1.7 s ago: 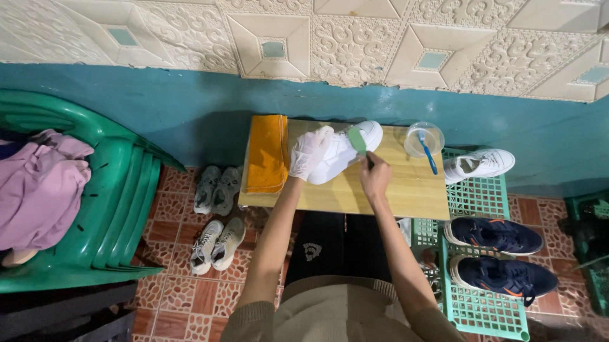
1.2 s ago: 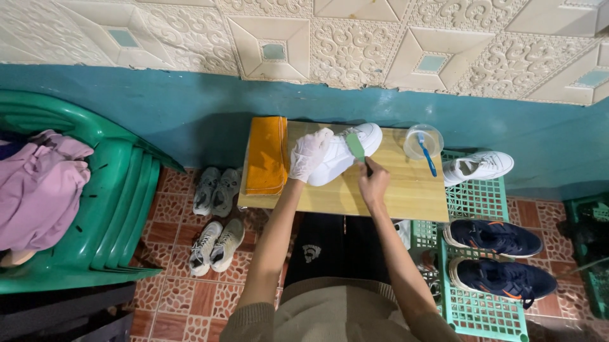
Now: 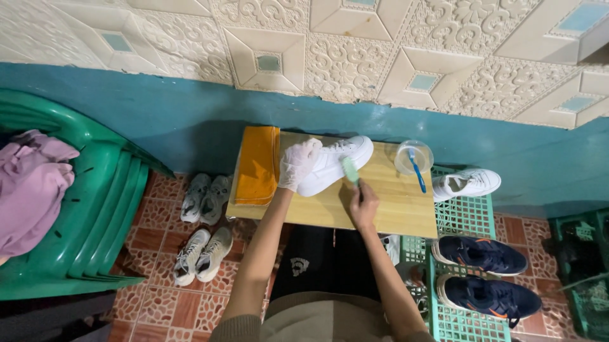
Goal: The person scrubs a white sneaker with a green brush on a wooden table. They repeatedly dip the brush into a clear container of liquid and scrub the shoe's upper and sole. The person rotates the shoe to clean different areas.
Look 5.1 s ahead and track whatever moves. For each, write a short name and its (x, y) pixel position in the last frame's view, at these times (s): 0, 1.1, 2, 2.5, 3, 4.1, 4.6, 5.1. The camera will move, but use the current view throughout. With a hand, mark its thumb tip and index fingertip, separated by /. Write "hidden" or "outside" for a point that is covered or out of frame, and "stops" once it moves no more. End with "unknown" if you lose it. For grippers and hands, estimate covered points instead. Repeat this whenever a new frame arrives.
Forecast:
green scrub brush: (351, 174) (344, 176) (344, 176) (345, 176) (344, 177) (342, 179) (343, 178) (338, 182)

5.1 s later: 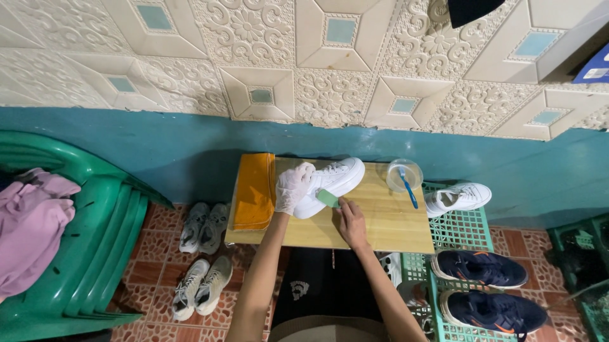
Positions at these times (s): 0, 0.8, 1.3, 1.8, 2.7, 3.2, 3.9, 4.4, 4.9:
green scrub brush: (330, 200) (330, 201) (329, 202) (328, 202) (327, 205) (316, 209) (327, 197) (319, 201) (310, 205)
left hand: (310, 169)/(309, 171) (310, 169)/(309, 171) (311, 169)/(308, 173) (310, 170)/(309, 174) (322, 176)/(320, 169) (319, 174)/(318, 169) stops
right hand: (337, 209)/(337, 199) (337, 210)/(336, 201) (336, 210)/(335, 202) (335, 211)/(334, 202) (333, 213)/(333, 203) (323, 217)/(322, 208) (333, 210)/(332, 201) (325, 213)/(325, 205) (327, 209)/(319, 203)

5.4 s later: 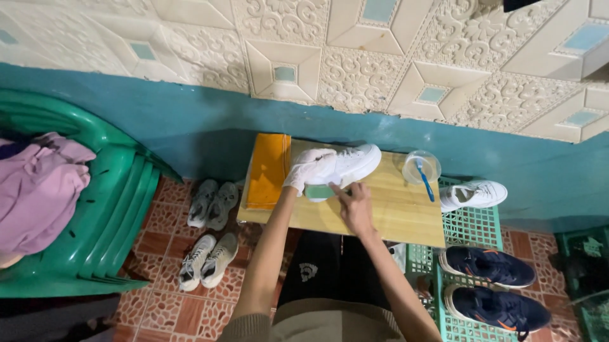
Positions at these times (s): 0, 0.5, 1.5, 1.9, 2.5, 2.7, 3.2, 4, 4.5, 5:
white sneaker: (339, 169) (342, 173) (336, 178) (339, 179) (341, 183) (339, 180) (347, 178) (345, 177) (344, 174) (341, 173)
green scrub brush: (324, 192) (358, 169) (374, 169) (373, 171) (372, 177) (380, 178) (366, 180) (385, 179) (372, 174) (370, 164)
left hand: (335, 151)/(335, 151) (341, 169)/(335, 163) (336, 198)/(333, 159) (335, 192)/(344, 160) (341, 193)/(356, 179) (347, 190)/(358, 169) (345, 190)/(330, 157) (344, 192)/(331, 158) (346, 188)/(324, 156) (346, 186)/(323, 161)
right hand: (340, 197)/(331, 189) (366, 184)/(369, 175) (375, 182)/(380, 175) (375, 185)/(379, 178) (377, 194)/(378, 185) (381, 195)/(385, 186) (369, 198)/(374, 185) (387, 195)/(389, 186) (373, 190)/(376, 180) (373, 179)/(375, 169)

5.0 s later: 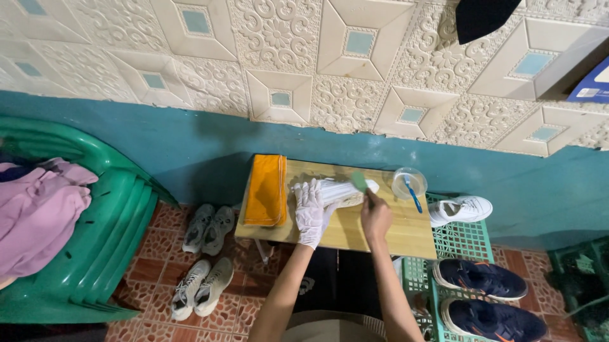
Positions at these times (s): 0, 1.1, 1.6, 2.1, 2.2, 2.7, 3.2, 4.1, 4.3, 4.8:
green scrub brush: (361, 184) (358, 186) (350, 189) (349, 191) (355, 188) (363, 187) (357, 187) (360, 187) stops

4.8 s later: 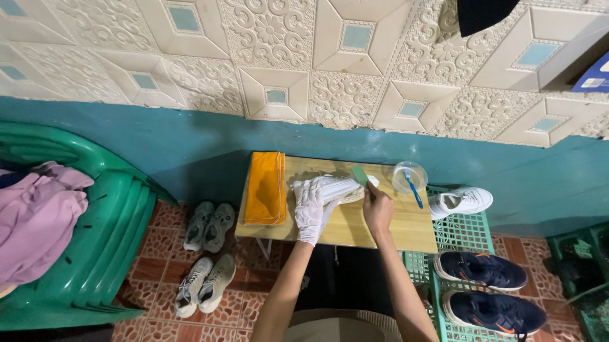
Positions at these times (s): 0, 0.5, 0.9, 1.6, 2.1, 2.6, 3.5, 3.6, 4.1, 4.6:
green scrub brush: (362, 179) (368, 178) (367, 177) (372, 180) (379, 183) (374, 186) (368, 188) stops
left hand: (341, 199)/(319, 186) (342, 200)/(319, 183) (338, 202)/(320, 183) (336, 204)/(315, 183) (337, 206)/(308, 179) (343, 203)/(326, 181) (321, 174)/(310, 187) (338, 190)/(321, 176) (330, 192)/(330, 176) (334, 197)/(326, 170)
right hand: (365, 192)/(367, 183) (372, 189)/(373, 181) (370, 188)/(370, 181) (375, 191)/(376, 183) (383, 196)/(383, 188) (376, 200)/(377, 191) (369, 207)/(372, 195) stops

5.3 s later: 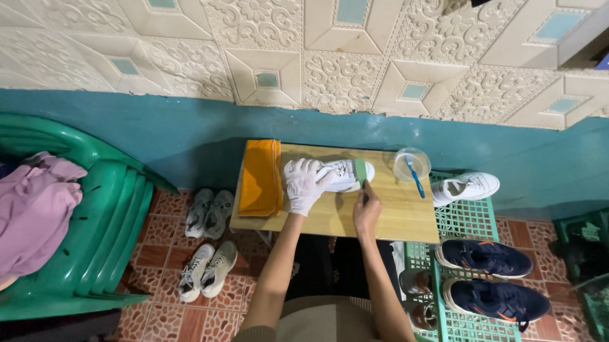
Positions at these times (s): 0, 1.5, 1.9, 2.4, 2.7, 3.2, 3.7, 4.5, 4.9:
left hand: (334, 174)/(319, 167) (331, 173)/(318, 169) (331, 173)/(319, 168) (332, 173)/(320, 170) (332, 171)/(328, 166) (349, 195)/(352, 173) (351, 195)/(347, 171) stops

